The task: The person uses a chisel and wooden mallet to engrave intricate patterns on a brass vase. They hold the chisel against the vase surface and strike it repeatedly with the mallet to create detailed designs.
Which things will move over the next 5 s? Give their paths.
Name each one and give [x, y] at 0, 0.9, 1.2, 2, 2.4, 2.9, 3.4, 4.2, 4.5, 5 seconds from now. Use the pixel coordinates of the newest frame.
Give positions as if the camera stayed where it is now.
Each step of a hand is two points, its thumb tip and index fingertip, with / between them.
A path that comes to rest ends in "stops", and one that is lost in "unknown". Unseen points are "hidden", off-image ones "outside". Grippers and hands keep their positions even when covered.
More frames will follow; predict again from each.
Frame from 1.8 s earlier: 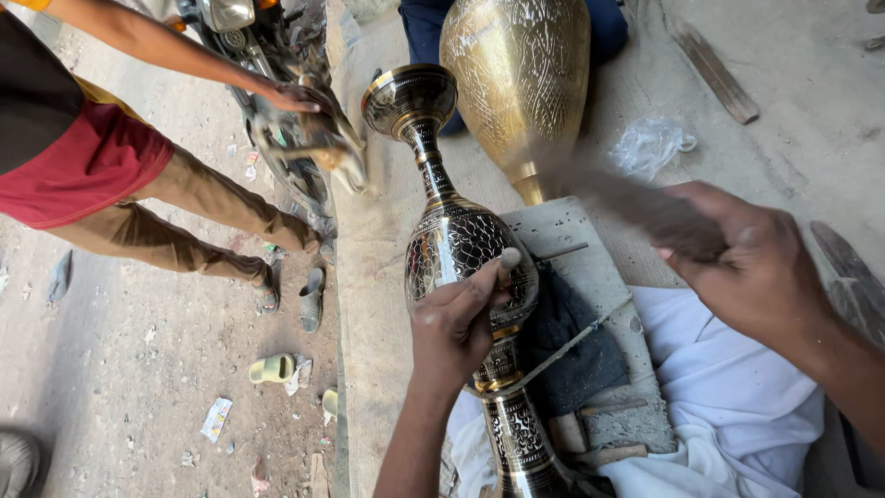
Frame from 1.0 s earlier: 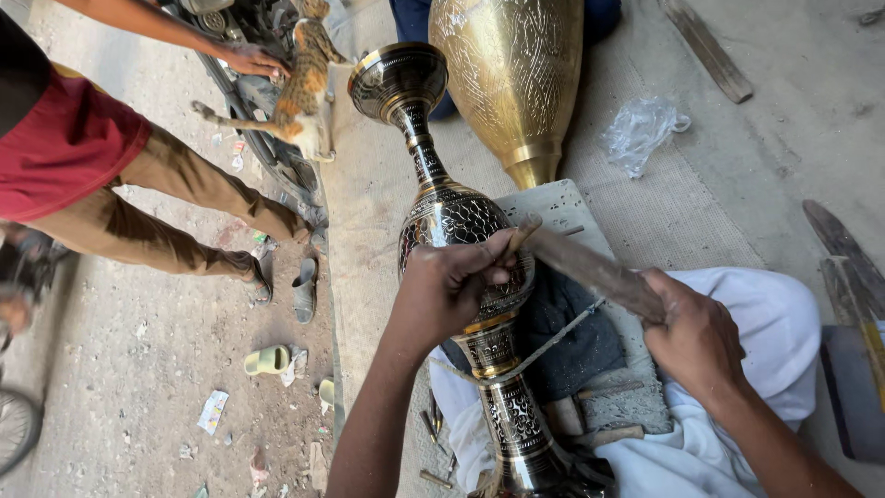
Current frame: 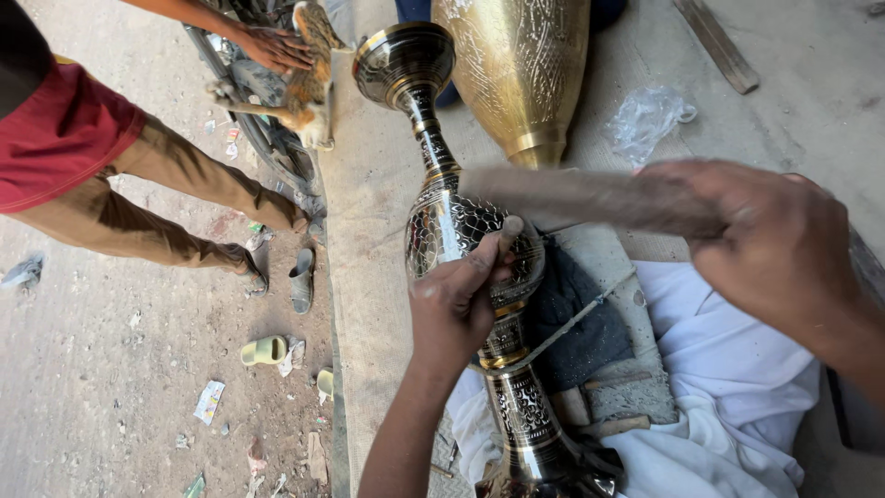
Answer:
wooden mallet stick: [608, 198] [573, 232] [590, 228] [631, 258] [685, 194] [707, 180] [549, 244] [670, 233] [762, 283] [748, 189]
small engraving chisel: [506, 235] [433, 289] [501, 239] [546, 267] [544, 239] [527, 244] [524, 251] [521, 261] [543, 288] [553, 249]
left hand: [480, 274]/[503, 229] [474, 281]/[450, 271] [481, 271]/[490, 232] [488, 290]/[527, 260] [493, 272]/[537, 237] [488, 279]/[514, 240] [463, 292]/[465, 281] [487, 290]/[511, 257] [485, 302]/[527, 280] [496, 278]/[543, 242]
right hand: [683, 232]/[664, 186] [689, 237]/[649, 198] [668, 262]/[641, 217] [665, 283]/[673, 250] [649, 276]/[664, 241] [679, 260]/[677, 215] [676, 219]/[608, 167] [711, 261]/[696, 222] [700, 275]/[730, 254] [677, 279]/[694, 238]

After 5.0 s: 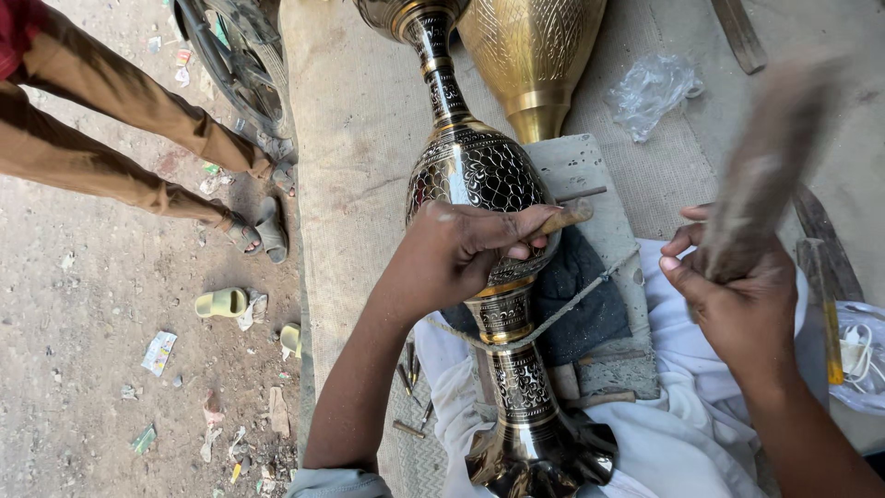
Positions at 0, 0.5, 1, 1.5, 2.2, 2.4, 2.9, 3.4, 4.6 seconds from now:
wooden mallet stick: [761, 173] [654, 214] [584, 227] [716, 115] [803, 290] [658, 223] [717, 218] [680, 101] [733, 174]
small engraving chisel: [561, 220] [533, 221] [513, 227] [493, 234] [560, 267] [539, 225] [563, 233] [480, 238] [543, 229]
left hand: [495, 246]/[554, 211] [487, 241]/[526, 210] [470, 258]/[470, 247] [490, 245]/[503, 222] [492, 273]/[543, 250] [488, 247]/[532, 220] [492, 249]/[541, 236] [477, 252]/[488, 237] [486, 251]/[530, 219]
right hand: [673, 259]/[696, 219] [707, 220]/[704, 197] [745, 216]/[672, 168] [694, 202]/[693, 158] [714, 268]/[726, 263] [682, 268]/[689, 241] [688, 239]/[709, 202] [742, 183]/[667, 110] [701, 250]/[715, 206]

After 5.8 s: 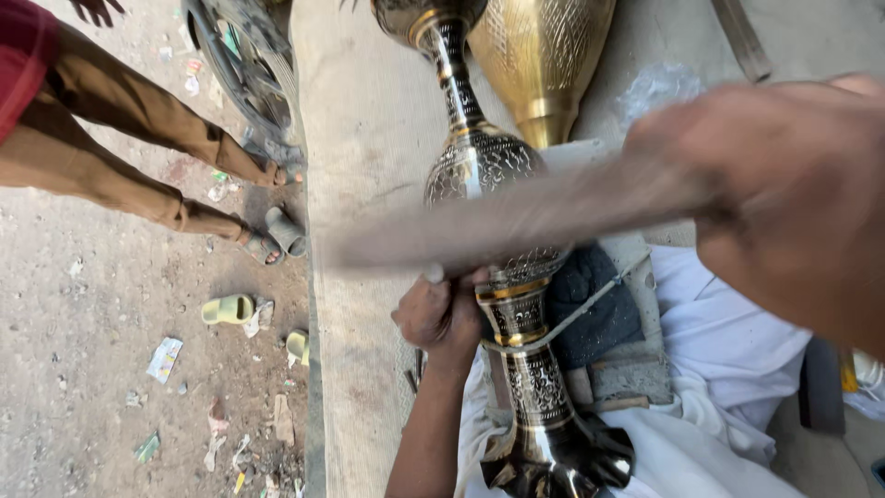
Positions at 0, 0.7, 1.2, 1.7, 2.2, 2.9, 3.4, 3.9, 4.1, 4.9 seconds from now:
wooden mallet stick: [539, 214] [583, 229] [604, 199] [611, 174] [665, 134] [695, 90] [614, 220] [598, 222] [621, 205] [714, 99]
small engraving chisel: [440, 275] [553, 203] [524, 222] [488, 230] [513, 224] [465, 237] [521, 237] [486, 266] [457, 245] [544, 181]
left hand: [470, 264]/[458, 249] [509, 245]/[556, 195] [492, 257]/[527, 207] [478, 249]/[487, 215] [489, 254]/[517, 207] [475, 246]/[473, 219] [483, 261]/[523, 215] [479, 257]/[495, 235] [472, 248]/[456, 222] [524, 221]/[544, 184]
right hand: [700, 215]/[664, 171] [640, 286]/[640, 235] [687, 216]/[680, 181] [717, 194]/[693, 152] [712, 211]/[698, 172] [678, 187]/[687, 143] [709, 245]/[707, 209] [699, 230]/[685, 184] [736, 242]/[706, 203] [658, 207]/[659, 169]

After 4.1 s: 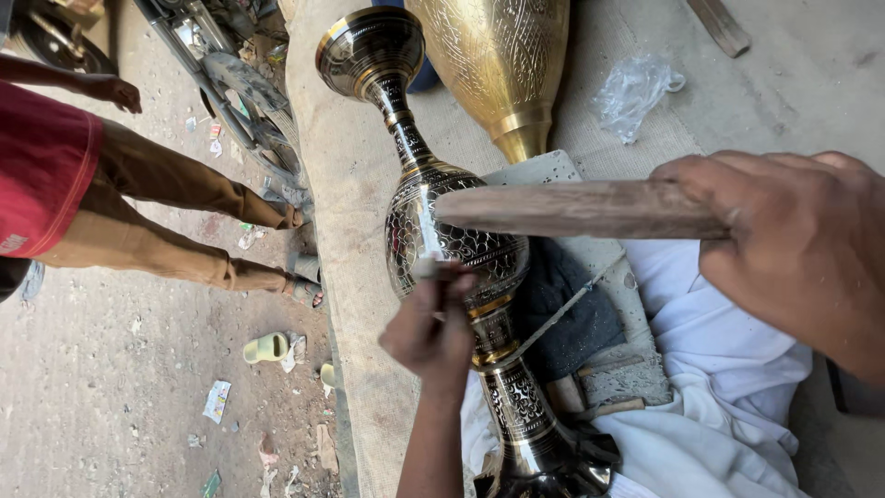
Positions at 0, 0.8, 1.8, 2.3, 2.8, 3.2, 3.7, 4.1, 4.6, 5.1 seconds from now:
wooden mallet stick: [588, 210] [668, 92] [544, 93] [642, 21] [577, 118] [542, 163] outside [594, 112] [586, 131] [502, 141]
small engraving chisel: [434, 271] [509, 199] [445, 230] [486, 196] [466, 229] [458, 254] [440, 230] [470, 202] [472, 224] [449, 258]
left hand: [452, 271]/[427, 250] [497, 239]/[508, 202] [464, 253]/[434, 224] [483, 235]/[488, 195] [467, 255]/[461, 215] [465, 266]/[449, 237] [460, 255]/[435, 222] [480, 236]/[473, 200] [472, 253]/[468, 213] [465, 269]/[433, 241]
right hand: [707, 233]/[668, 198] [634, 205]/[628, 167] [618, 120]/[584, 89] [645, 152]/[621, 100] [650, 131]/[612, 106] [664, 112]/[607, 92] [624, 96]/[587, 76] [711, 107]/[656, 77] [712, 117]/[649, 100] [682, 94]/[575, 78]

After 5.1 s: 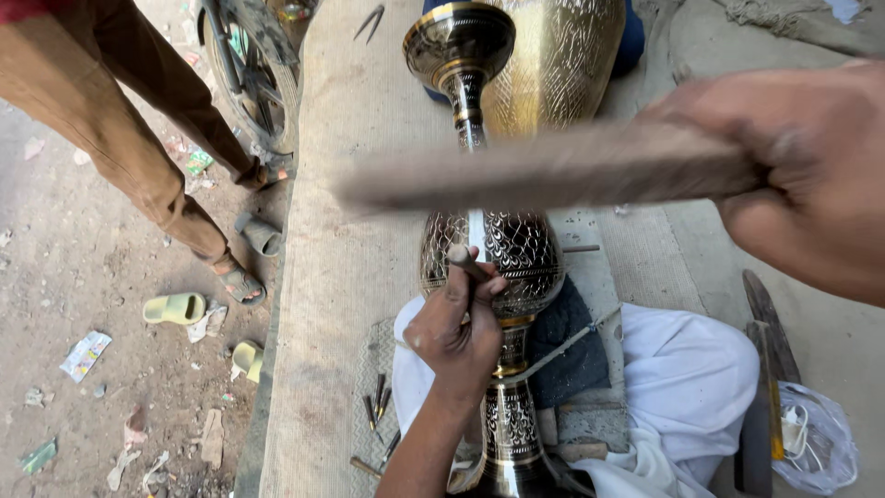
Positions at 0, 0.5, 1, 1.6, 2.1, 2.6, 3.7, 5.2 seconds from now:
wooden mallet stick: [560, 169] [589, 179] [628, 177] [592, 176] [547, 144] [570, 413] [631, 334] [585, 269]
small engraving chisel: [467, 264] [471, 248] [513, 231] [477, 250] [465, 259] [448, 374] [404, 298] [531, 232]
left hand: [474, 280]/[463, 242] [476, 268]/[468, 231] [496, 261]/[513, 220] [479, 272]/[472, 233] [482, 270]/[462, 237] [468, 397]/[455, 363] [435, 328]/[412, 286] [502, 266]/[535, 224]
right hand: [738, 180]/[651, 135] [726, 165]/[656, 132] [743, 192]/[695, 164] [716, 150]/[654, 111] [678, 179]/[639, 143] [610, 447]/[597, 420] [588, 387]/[602, 354] [608, 318]/[618, 294]

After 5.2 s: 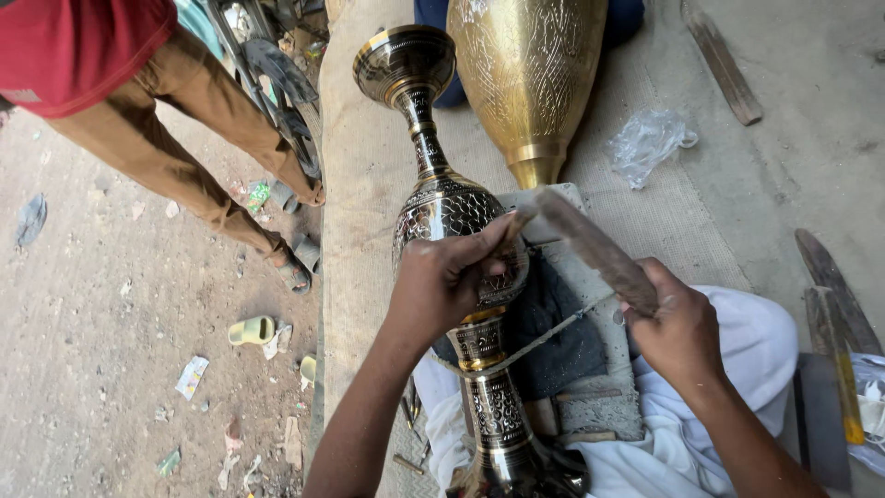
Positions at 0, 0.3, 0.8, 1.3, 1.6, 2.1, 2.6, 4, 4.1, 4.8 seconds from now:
wooden mallet stick: [597, 253] [675, 172] [577, 207] [545, 189] [653, 154] [623, 289] [618, 241] [645, 214] [606, 236] [721, 204]
small engraving chisel: [513, 227] [524, 226] [497, 238] [444, 259] [501, 255] [533, 274] [529, 246] [484, 268] [496, 264] [535, 251]
left hand: [491, 263]/[513, 219] [487, 262]/[520, 238] [473, 267]/[495, 228] [451, 276]/[444, 247] [464, 284]/[496, 255] [473, 276]/[517, 283] [487, 273]/[515, 260] [459, 284]/[483, 252] [481, 282]/[495, 256] [476, 283]/[511, 273]
right hand: [627, 301]/[636, 275] [619, 262]/[636, 239] [660, 231]/[633, 204] [656, 216]/[625, 159] [655, 241]/[665, 210] [653, 311]/[658, 294] [640, 275]/[654, 242] [673, 251]/[651, 207] [679, 259]/[667, 216] [644, 293]/[662, 255]

